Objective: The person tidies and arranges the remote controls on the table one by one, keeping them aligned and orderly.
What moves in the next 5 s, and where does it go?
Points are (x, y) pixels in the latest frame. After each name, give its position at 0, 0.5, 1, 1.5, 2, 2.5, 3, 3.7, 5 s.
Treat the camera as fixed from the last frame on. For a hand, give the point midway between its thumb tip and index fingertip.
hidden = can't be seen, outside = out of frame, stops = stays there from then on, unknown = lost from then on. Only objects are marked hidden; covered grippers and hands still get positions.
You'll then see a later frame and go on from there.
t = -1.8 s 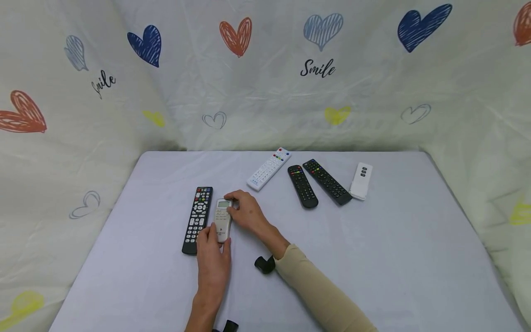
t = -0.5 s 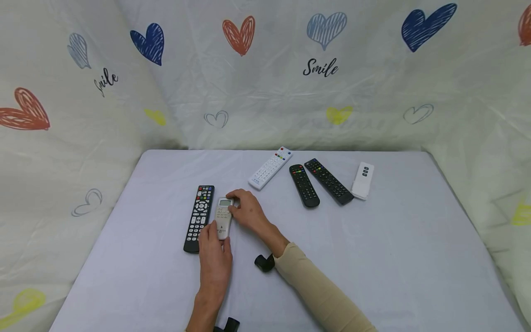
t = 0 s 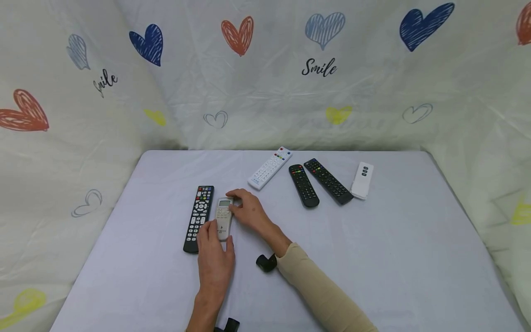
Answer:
left hand: (231, 230) (243, 223) (257, 221) (265, 218) (266, 215) (266, 212) (267, 208) (265, 202) (262, 195)
right hand: (234, 201) (244, 193) (257, 185) (270, 180) (276, 177) (282, 175) (284, 173) (289, 170) (292, 166)

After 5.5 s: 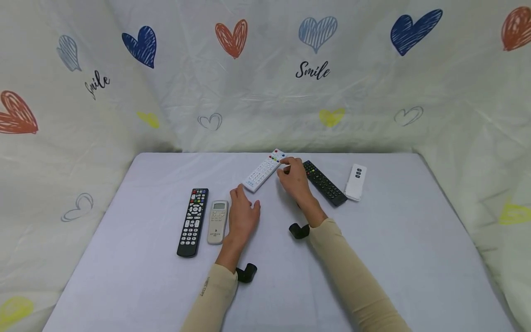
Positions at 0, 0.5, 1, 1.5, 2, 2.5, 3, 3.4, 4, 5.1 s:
long white remote with colored buttons: (265, 171) (265, 171) (265, 171) (265, 171) (265, 172) (266, 176) (266, 178) (266, 179) (265, 181) (263, 185)
left hand: (256, 193) (257, 188) (257, 188) (256, 190) (256, 190) (259, 191) (262, 194) (263, 196) (263, 199) (265, 202)

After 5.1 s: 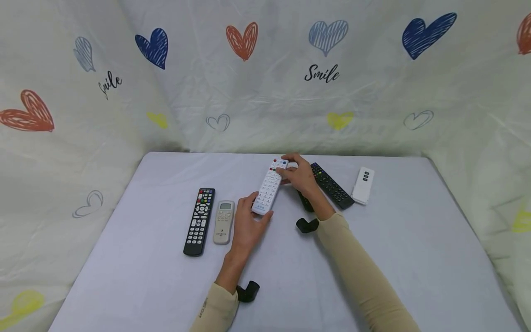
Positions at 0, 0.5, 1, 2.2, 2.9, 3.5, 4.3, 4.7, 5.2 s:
long white remote with colored buttons: (270, 187) (269, 190) (268, 194) (263, 201) (261, 206) (259, 211) (255, 216) stops
left hand: (272, 204) (272, 207) (271, 212) (269, 221) (267, 226) (266, 231) (262, 236) (261, 238) (259, 240)
right hand: (287, 163) (285, 166) (283, 168) (276, 176) (273, 180) (271, 184) (266, 188) stops

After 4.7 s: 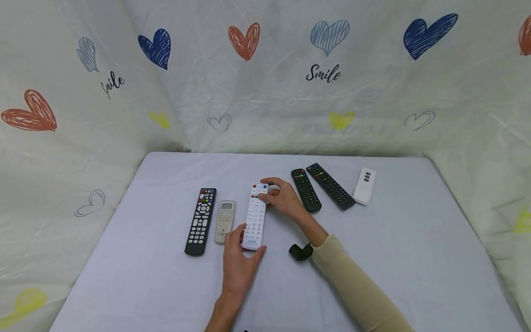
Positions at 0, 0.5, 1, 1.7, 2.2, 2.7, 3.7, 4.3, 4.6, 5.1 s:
long white remote with colored buttons: (256, 217) (253, 218) (252, 221) (251, 223) (250, 224) stops
left hand: (263, 238) (261, 240) (260, 241) (258, 244) (258, 245) (256, 246) (254, 246) (254, 247) (253, 246) (261, 242)

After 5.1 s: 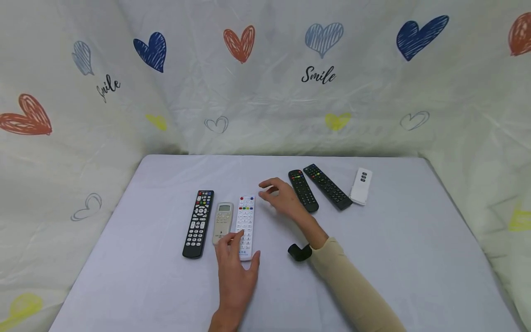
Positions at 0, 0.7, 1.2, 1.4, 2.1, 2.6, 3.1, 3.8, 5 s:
left hand: (259, 243) (290, 246) (298, 243) (300, 242) (299, 233) (301, 227) (302, 218) (301, 214) (306, 211)
right hand: (267, 190) (288, 181) (299, 180) (302, 181) (309, 182) (312, 183) (313, 184) (310, 178) (305, 176)

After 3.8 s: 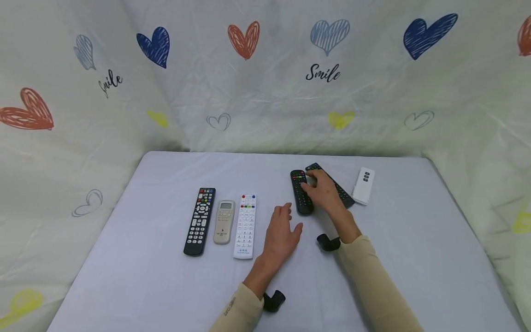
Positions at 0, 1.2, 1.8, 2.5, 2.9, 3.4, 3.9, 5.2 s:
right hand: (312, 178) (308, 175) (303, 172) (301, 176) (304, 176) (307, 178) stops

